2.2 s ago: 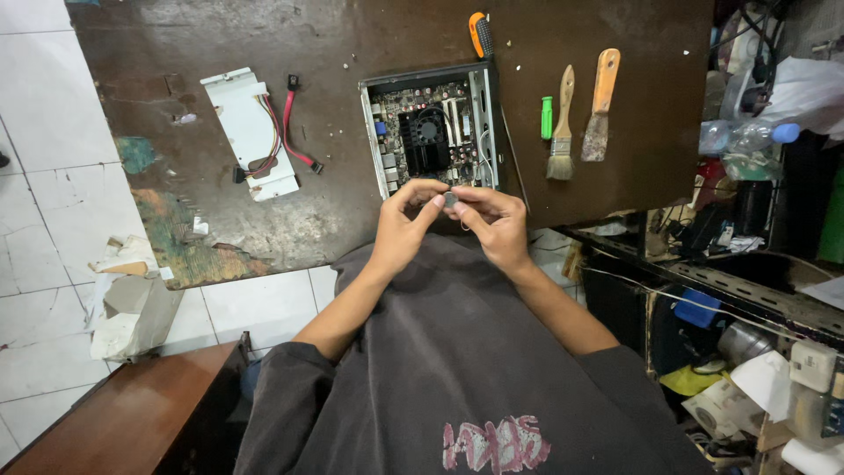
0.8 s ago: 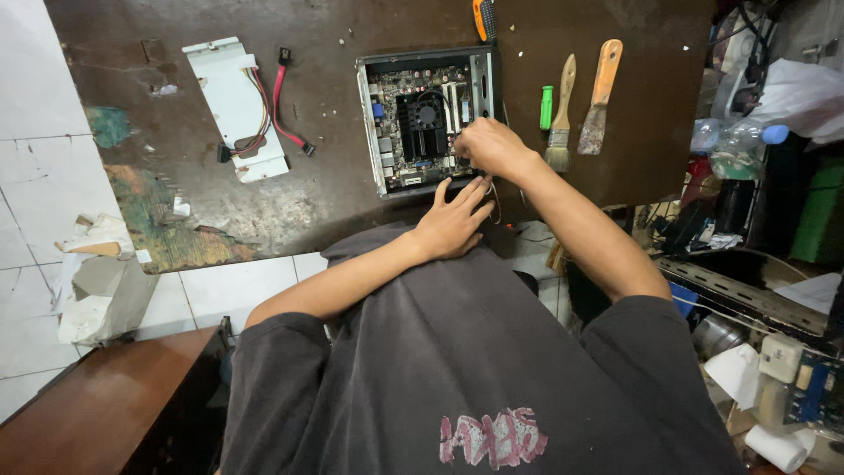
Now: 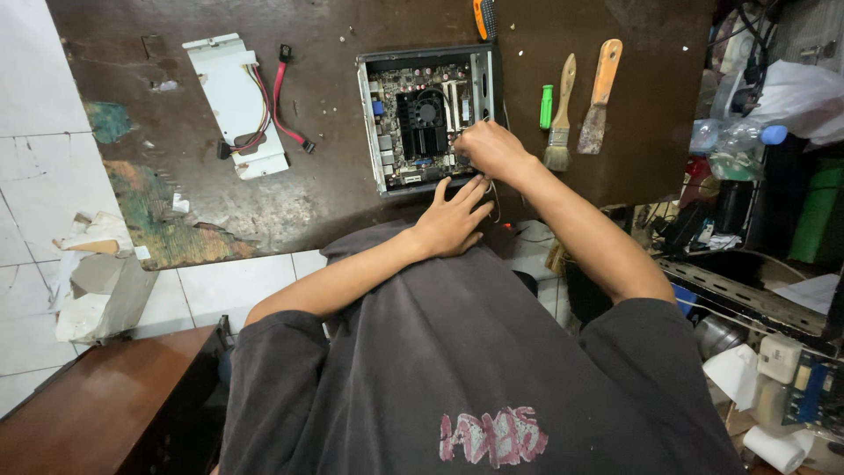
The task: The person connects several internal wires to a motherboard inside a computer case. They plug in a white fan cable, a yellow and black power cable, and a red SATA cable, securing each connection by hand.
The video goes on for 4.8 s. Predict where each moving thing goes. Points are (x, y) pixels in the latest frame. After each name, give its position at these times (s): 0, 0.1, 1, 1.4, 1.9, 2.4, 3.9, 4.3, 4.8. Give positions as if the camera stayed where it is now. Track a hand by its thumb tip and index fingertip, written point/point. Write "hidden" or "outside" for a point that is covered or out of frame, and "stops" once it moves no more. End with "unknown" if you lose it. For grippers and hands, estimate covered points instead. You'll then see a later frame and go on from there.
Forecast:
left hand: (478, 236)/(491, 205) (478, 236)/(490, 205) (455, 205)/(471, 178) (445, 193)/(457, 175) (441, 197)/(462, 160) (458, 177)/(467, 167) (458, 191)/(473, 162) (456, 189)/(476, 162) (478, 181)/(483, 172)
right hand: (466, 150)/(465, 157) (464, 151)/(465, 155) (470, 149)/(471, 139) (470, 155)/(476, 123) (468, 152)/(472, 119) stops

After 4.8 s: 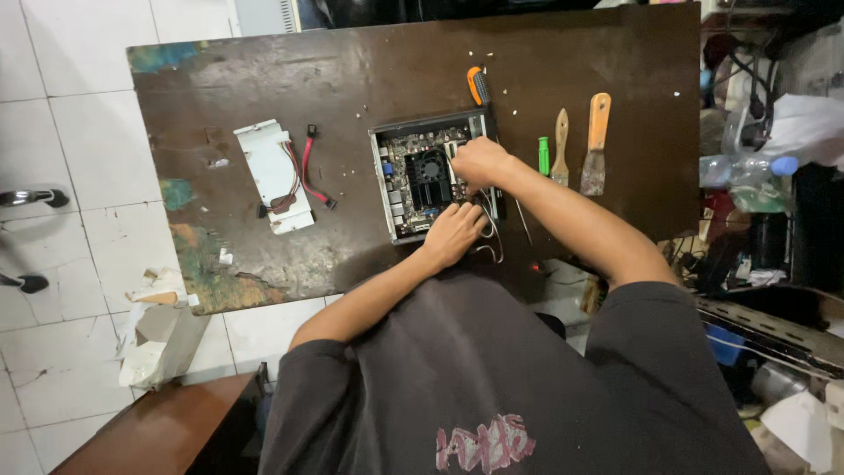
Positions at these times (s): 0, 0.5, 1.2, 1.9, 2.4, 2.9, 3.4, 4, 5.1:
right hand: (470, 192)/(469, 174) (467, 197)/(468, 176) (468, 194)/(468, 175) (469, 196)/(469, 175) (469, 194)/(468, 175) (468, 194)/(469, 176) (468, 196)/(469, 176) (470, 199)/(468, 182) (480, 203)/(474, 208)

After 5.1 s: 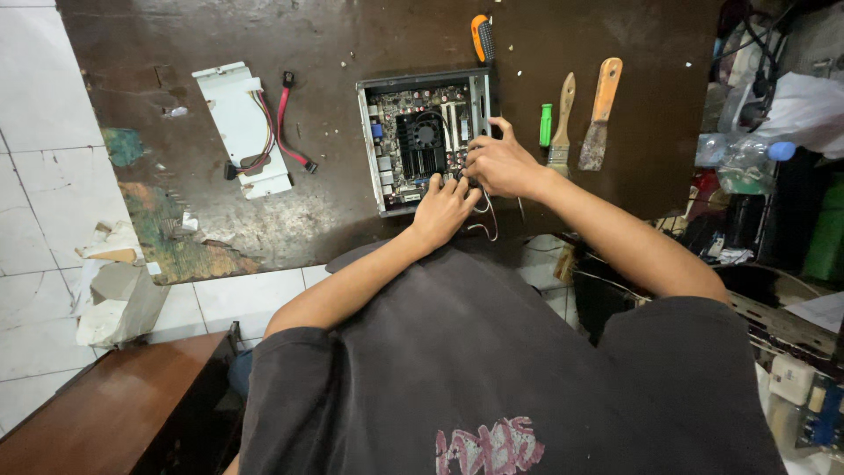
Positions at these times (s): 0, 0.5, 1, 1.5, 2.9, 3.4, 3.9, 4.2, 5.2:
left hand: (470, 198)/(468, 195) (471, 197)/(469, 195) (467, 197)/(469, 195) (461, 210)/(462, 186) (454, 199)/(458, 185) (449, 198)/(462, 183) (387, 174)/(354, 129) stops
right hand: (477, 174)/(470, 179) (476, 169)/(469, 173) (475, 171)/(468, 177) (471, 184)/(466, 178) (475, 183)/(481, 180) (471, 195)/(468, 174) (470, 188)/(504, 135) (462, 181)/(502, 122) (462, 181)/(504, 123)

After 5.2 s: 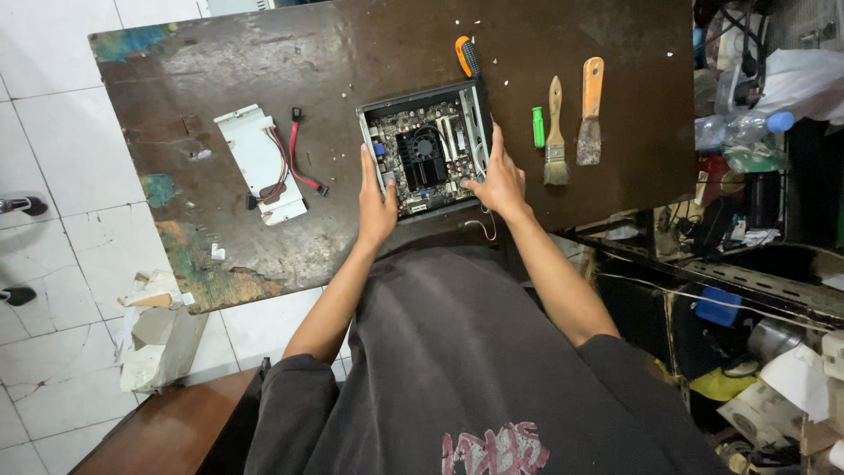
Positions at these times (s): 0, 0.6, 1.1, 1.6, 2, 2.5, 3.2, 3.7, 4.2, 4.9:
yellow, red and black power cable: (283, 165) (283, 165) (283, 165) (283, 165) (283, 165) (283, 165) (239, 145) (390, 171) (435, 190) (441, 195)
thin white and orange wire: (491, 223) (491, 223) (491, 223) (489, 219) (489, 215) (490, 219) (488, 219) (488, 215) (490, 213) (485, 180)
left hand: (392, 182)/(365, 145) (390, 184)/(363, 146) (396, 187)/(351, 153) (394, 186)/(367, 151) (340, 183)/(330, 168) (333, 186)/(317, 181) (245, 159)/(242, 154) (381, 185)/(386, 176) (427, 197)/(429, 182) (402, 196)/(426, 172)
right hand: (467, 186)/(499, 126) (467, 183)/(496, 119) (473, 172)/(496, 135) (456, 172)/(454, 155) (461, 170)/(466, 160) (458, 174)/(460, 167) (464, 167)/(464, 162) (500, 153)/(508, 129) (489, 193)/(486, 175) (459, 215)/(461, 205)

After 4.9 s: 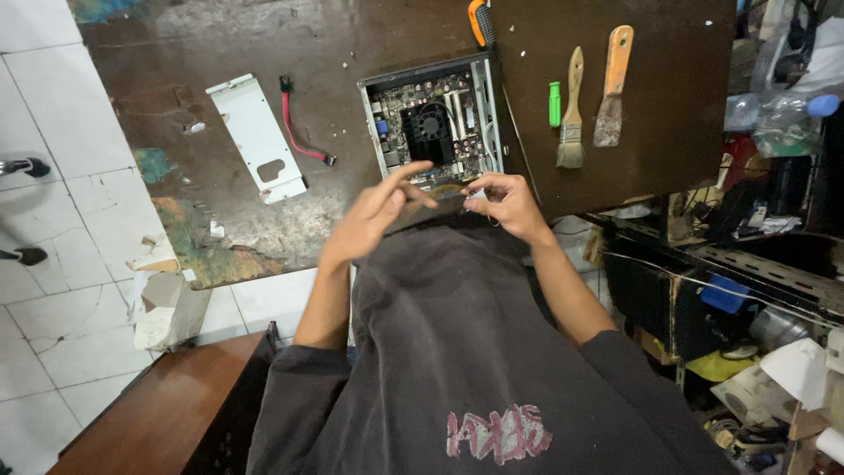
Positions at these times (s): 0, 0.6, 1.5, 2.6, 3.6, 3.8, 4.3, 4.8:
yellow, red and black power cable: (444, 189) (454, 185) (443, 199) (492, 119) (475, 121) (483, 127) (435, 153) (313, 186)
left hand: (402, 192)/(429, 163) (408, 201)/(448, 157) (399, 177)/(425, 159) (403, 179)/(409, 165) (423, 194)/(420, 173) (432, 196)/(430, 176) (453, 199)/(450, 166) (334, 201)/(343, 208)
right hand: (463, 203)/(467, 192) (463, 226)/(460, 223) (468, 248)/(458, 235) (479, 181)/(483, 164) (490, 180)/(491, 160) (489, 180)/(491, 164) (446, 204)/(450, 203) (464, 221)/(467, 208)

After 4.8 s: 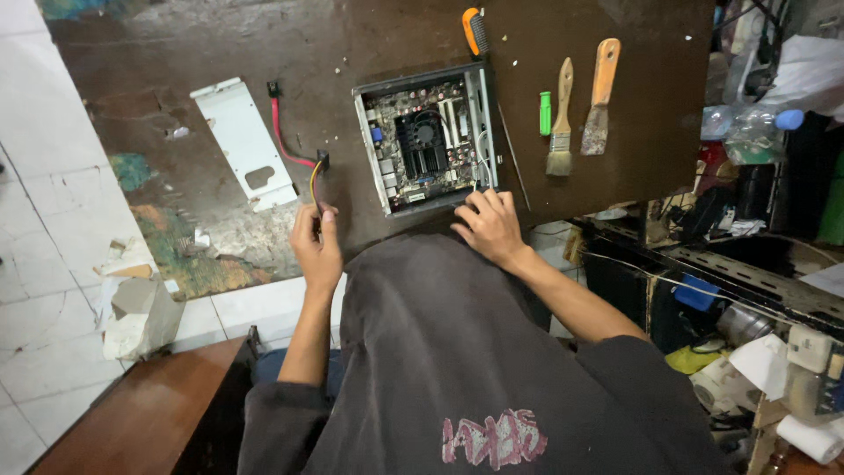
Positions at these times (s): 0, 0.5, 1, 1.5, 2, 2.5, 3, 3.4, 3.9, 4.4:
yellow, red and black power cable: (316, 202) (332, 210) stops
thin white and orange wire: (480, 189) (481, 191) (484, 192) (469, 173) (471, 186) (472, 188) (439, 179) (455, 189) (469, 190) (450, 172)
left hand: (327, 209)/(336, 215) (340, 219)/(333, 218) (349, 225)/(312, 201) (358, 217)/(350, 203) (371, 214)/(372, 203) (395, 202)/(398, 190) (391, 201)/(396, 187) (424, 201)/(421, 174) (441, 186)/(447, 176) (407, 176)/(412, 167)
right hand: (456, 227)/(459, 214) (475, 204)/(472, 198) (480, 177)/(474, 167) (454, 174)/(454, 172) (472, 174)/(468, 170) (476, 178)/(474, 175) (442, 189)/(436, 185) (447, 184)/(448, 160) (455, 179)/(456, 151) (485, 224)/(485, 202)

